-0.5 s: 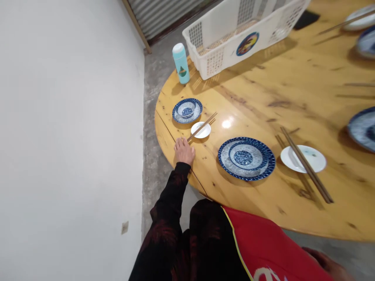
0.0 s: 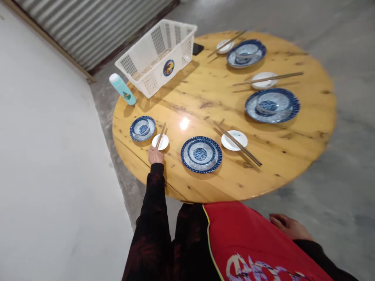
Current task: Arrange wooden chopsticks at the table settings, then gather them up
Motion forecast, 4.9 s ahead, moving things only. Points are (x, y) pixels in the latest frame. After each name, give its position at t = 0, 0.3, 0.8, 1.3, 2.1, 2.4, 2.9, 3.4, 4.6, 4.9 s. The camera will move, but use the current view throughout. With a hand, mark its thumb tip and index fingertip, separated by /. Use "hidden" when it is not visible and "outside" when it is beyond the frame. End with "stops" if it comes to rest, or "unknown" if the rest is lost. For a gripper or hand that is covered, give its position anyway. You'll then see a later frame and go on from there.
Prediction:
pair of wooden chopsticks: (160, 138) (157, 138) (208, 149) (241, 150) outside outside (351, 89) (337, 82) (349, 42) (354, 34)
pair of wooden chopsticks: (239, 144) (239, 144) (232, 139) (251, 153) outside outside (362, 84) (344, 79) (336, 50) (344, 41)
pair of wooden chopsticks: (269, 79) (269, 79) (269, 79) (269, 79) (269, 79) (269, 79) (269, 79) (269, 79) (294, 80) (322, 51)
left hand: (157, 152)/(155, 149) (157, 153)/(158, 153) (218, 163)/(224, 168) (257, 161)/(268, 168) outside outside outside outside (358, 23)/(333, 48) (373, 12)/(355, 39)
right hand: (271, 215)/(270, 220) (280, 191)/(279, 189) (242, 157)/(247, 160) (250, 182)/(245, 179) outside/(348, 202) outside outside unknown

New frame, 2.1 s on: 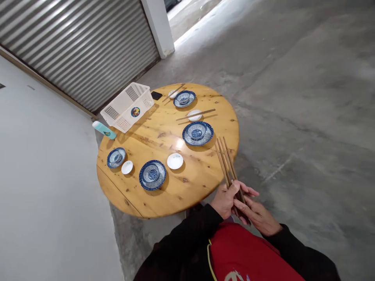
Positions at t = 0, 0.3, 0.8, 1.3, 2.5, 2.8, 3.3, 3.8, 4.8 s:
pair of wooden chopsticks: (226, 173) (237, 160) (220, 129) (213, 125) (211, 104) (212, 101) (216, 99) (219, 85) (219, 51)
pair of wooden chopsticks: (233, 174) (248, 157) (222, 126) (214, 123) (211, 107) (212, 102) (216, 100) (219, 86) (219, 55)
pair of wooden chopsticks: (196, 115) (196, 115) (196, 115) (196, 115) (212, 117) (212, 104) (216, 94) (219, 81) (219, 52)
left hand: (238, 181)/(245, 192) (253, 167)/(259, 179) (229, 126)/(242, 133) (224, 118)/(235, 128) (211, 95)/(215, 103) (215, 91)/(222, 99) (220, 92)/(228, 100) (225, 66)/(231, 77) (221, 60)/(224, 63)
right hand: (234, 200)/(231, 206) (248, 186)/(247, 196) (235, 151)/(243, 164) unknown

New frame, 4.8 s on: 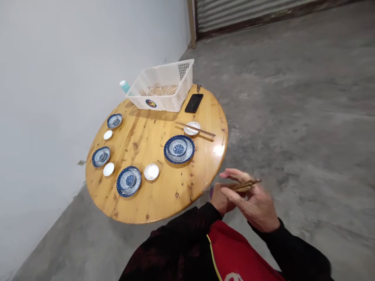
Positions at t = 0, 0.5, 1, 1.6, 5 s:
pair of wooden chopsticks: (240, 187) (219, 159) (201, 148) (197, 144) (274, 94)
pair of wooden chopsticks: (240, 187) (219, 159) (201, 148) (198, 143) (274, 94)
pair of wooden chopsticks: (240, 187) (218, 156) (201, 146) (198, 141) (276, 88)
pair of wooden chopsticks: (196, 129) (196, 129) (196, 129) (198, 133) (274, 93)
left hand: (248, 189)/(239, 197) (220, 149)/(217, 147) (209, 142)/(214, 153) (200, 132)/(209, 141) (282, 119)/(268, 125)
right hand: (225, 187)/(226, 176) (202, 155)/(207, 161) (213, 144)/(208, 138) (208, 138)/(216, 143) (255, 95)/(254, 106)

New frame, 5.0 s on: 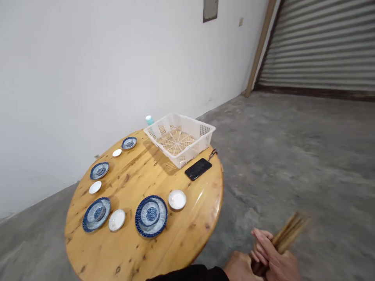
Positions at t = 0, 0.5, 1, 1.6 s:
pair of wooden chopsticks: (281, 242) (249, 207) (208, 179) (190, 152)
pair of wooden chopsticks: (281, 242) (249, 207) (208, 179) (190, 152)
pair of wooden chopsticks: (281, 242) (249, 207) (208, 179) (190, 152)
pair of wooden chopsticks: (281, 242) (251, 206) (208, 178) (190, 151)
right hand: (248, 228)/(249, 235) (242, 207)/(236, 212) (208, 184)/(206, 190) (186, 151)/(190, 160)

